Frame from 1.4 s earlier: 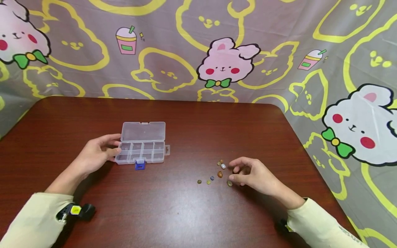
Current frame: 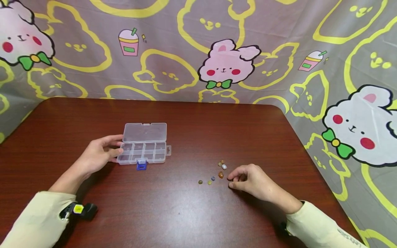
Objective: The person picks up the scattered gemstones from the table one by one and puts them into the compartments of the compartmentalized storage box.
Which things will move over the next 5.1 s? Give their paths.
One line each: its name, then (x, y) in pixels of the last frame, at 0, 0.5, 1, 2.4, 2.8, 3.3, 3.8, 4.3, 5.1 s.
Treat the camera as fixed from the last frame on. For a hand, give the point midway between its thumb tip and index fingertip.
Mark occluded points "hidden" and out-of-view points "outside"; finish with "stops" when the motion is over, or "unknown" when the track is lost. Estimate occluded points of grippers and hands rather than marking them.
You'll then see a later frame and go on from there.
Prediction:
pale translucent yellowish gemstone: (230, 183) (230, 183) (227, 183) (193, 162) (184, 158) (175, 150) (163, 144) (149, 142) (135, 144)
right hand: (229, 184) (230, 187) (227, 186) (193, 164) (184, 160) (175, 152) (162, 146) (149, 143) (134, 146)

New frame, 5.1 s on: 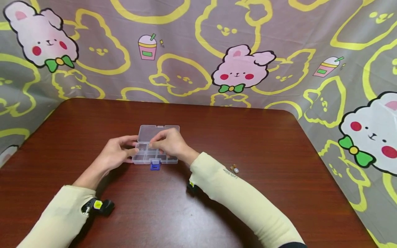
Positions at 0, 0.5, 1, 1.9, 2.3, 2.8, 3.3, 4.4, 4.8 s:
pale translucent yellowish gemstone: (150, 145) (140, 144) (139, 145) (141, 148) (141, 148) (141, 148) hidden hidden hidden
right hand: (149, 146) (140, 145) (138, 145) (142, 145) (148, 144) (162, 148) (184, 157) (229, 178) (232, 181)

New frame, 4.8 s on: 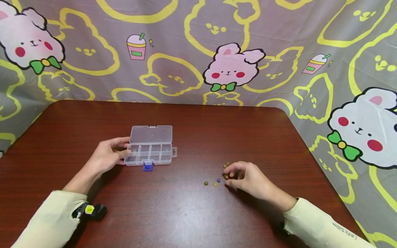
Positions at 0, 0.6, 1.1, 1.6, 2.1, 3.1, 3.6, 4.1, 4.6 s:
amber oval gemstone: (226, 176) (226, 176) (226, 176) (227, 176) (227, 177) (212, 170) (193, 164) (174, 161) (162, 156)
right hand: (225, 180) (225, 180) (225, 178) (226, 178) (226, 179) (211, 173) (192, 167) (173, 164) (160, 159)

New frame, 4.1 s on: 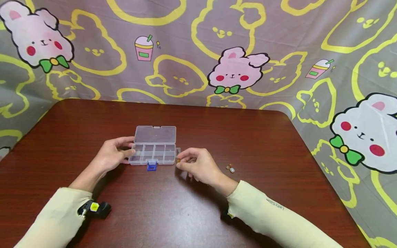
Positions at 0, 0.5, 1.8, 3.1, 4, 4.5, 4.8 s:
amber oval gemstone: (179, 161) (167, 156) (148, 145) (149, 146) stops
right hand: (177, 163) (164, 158) (145, 147) (148, 146) (160, 147) (180, 155) (193, 161)

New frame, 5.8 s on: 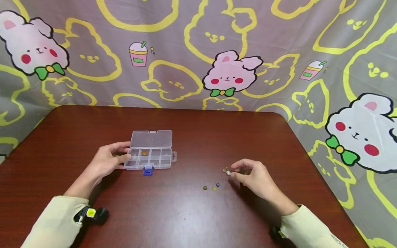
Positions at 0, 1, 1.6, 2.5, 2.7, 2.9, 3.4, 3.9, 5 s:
white oval gemstone: (228, 173) (228, 173) (229, 172) (229, 172) (228, 172) (227, 172) (223, 173) (213, 171) (182, 161)
right hand: (231, 174) (229, 175) (230, 174) (228, 175) (228, 175) (228, 175) (223, 175) (212, 173) (180, 163)

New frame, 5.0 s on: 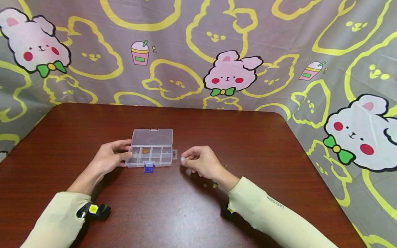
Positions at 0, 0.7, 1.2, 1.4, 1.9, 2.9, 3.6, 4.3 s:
white oval gemstone: (183, 159) (169, 151) (161, 148) (159, 147) (157, 147) (155, 151) stops
right hand: (181, 161) (167, 154) (158, 149) (157, 149) (156, 149) (156, 150) (167, 151) (191, 161)

